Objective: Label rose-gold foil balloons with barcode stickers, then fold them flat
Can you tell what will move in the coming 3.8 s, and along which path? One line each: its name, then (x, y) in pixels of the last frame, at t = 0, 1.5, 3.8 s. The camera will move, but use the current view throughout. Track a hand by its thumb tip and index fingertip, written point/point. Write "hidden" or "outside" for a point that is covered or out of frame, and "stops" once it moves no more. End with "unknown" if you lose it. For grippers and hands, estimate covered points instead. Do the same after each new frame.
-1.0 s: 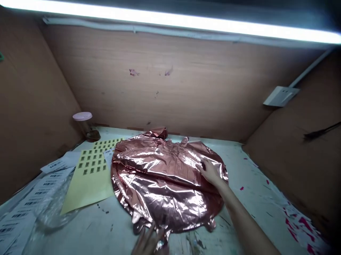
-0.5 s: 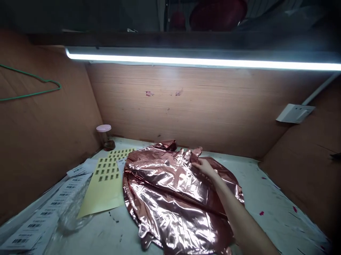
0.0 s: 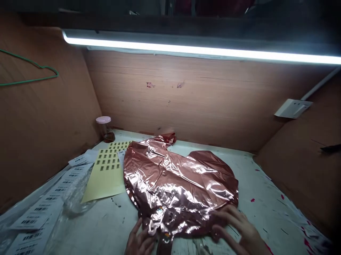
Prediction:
right hand: (216, 227)/(212, 215) (219, 240)/(212, 236) (204, 213)/(196, 207)

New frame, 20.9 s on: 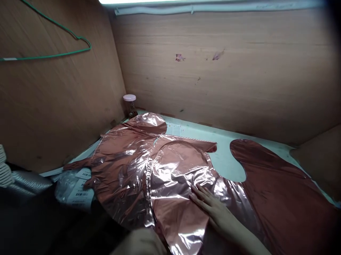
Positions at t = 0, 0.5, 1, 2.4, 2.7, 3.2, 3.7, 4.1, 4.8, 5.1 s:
rose-gold foil balloon: (178, 188) (180, 177) (180, 191) (183, 186) (183, 185) (186, 195) (188, 199) (189, 198) (186, 198) (185, 200)
left hand: outside/(161, 228) (159, 184)/(158, 191) unknown
right hand: (206, 209)/(190, 195) (202, 186)/(197, 188) (207, 215)/(196, 209) (203, 192)/(207, 198) (219, 211)/(209, 203) (226, 232)/(218, 233) (219, 207)/(216, 210) (217, 201)/(219, 206) (208, 190)/(209, 179) (187, 180)/(184, 180)

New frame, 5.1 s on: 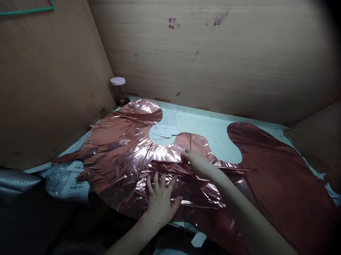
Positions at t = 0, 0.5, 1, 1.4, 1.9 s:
rose-gold foil balloon: (184, 184) (195, 202) (188, 208) (179, 207) (181, 182)
left hand: (179, 196)/(176, 178) (143, 183)/(134, 165) (182, 180)/(186, 166) (161, 229)/(180, 213) (168, 197)/(169, 200)
right hand: (185, 166)/(182, 166) (188, 208)/(176, 195) (202, 225)/(186, 208) (199, 240)/(179, 216) (189, 203)/(188, 205)

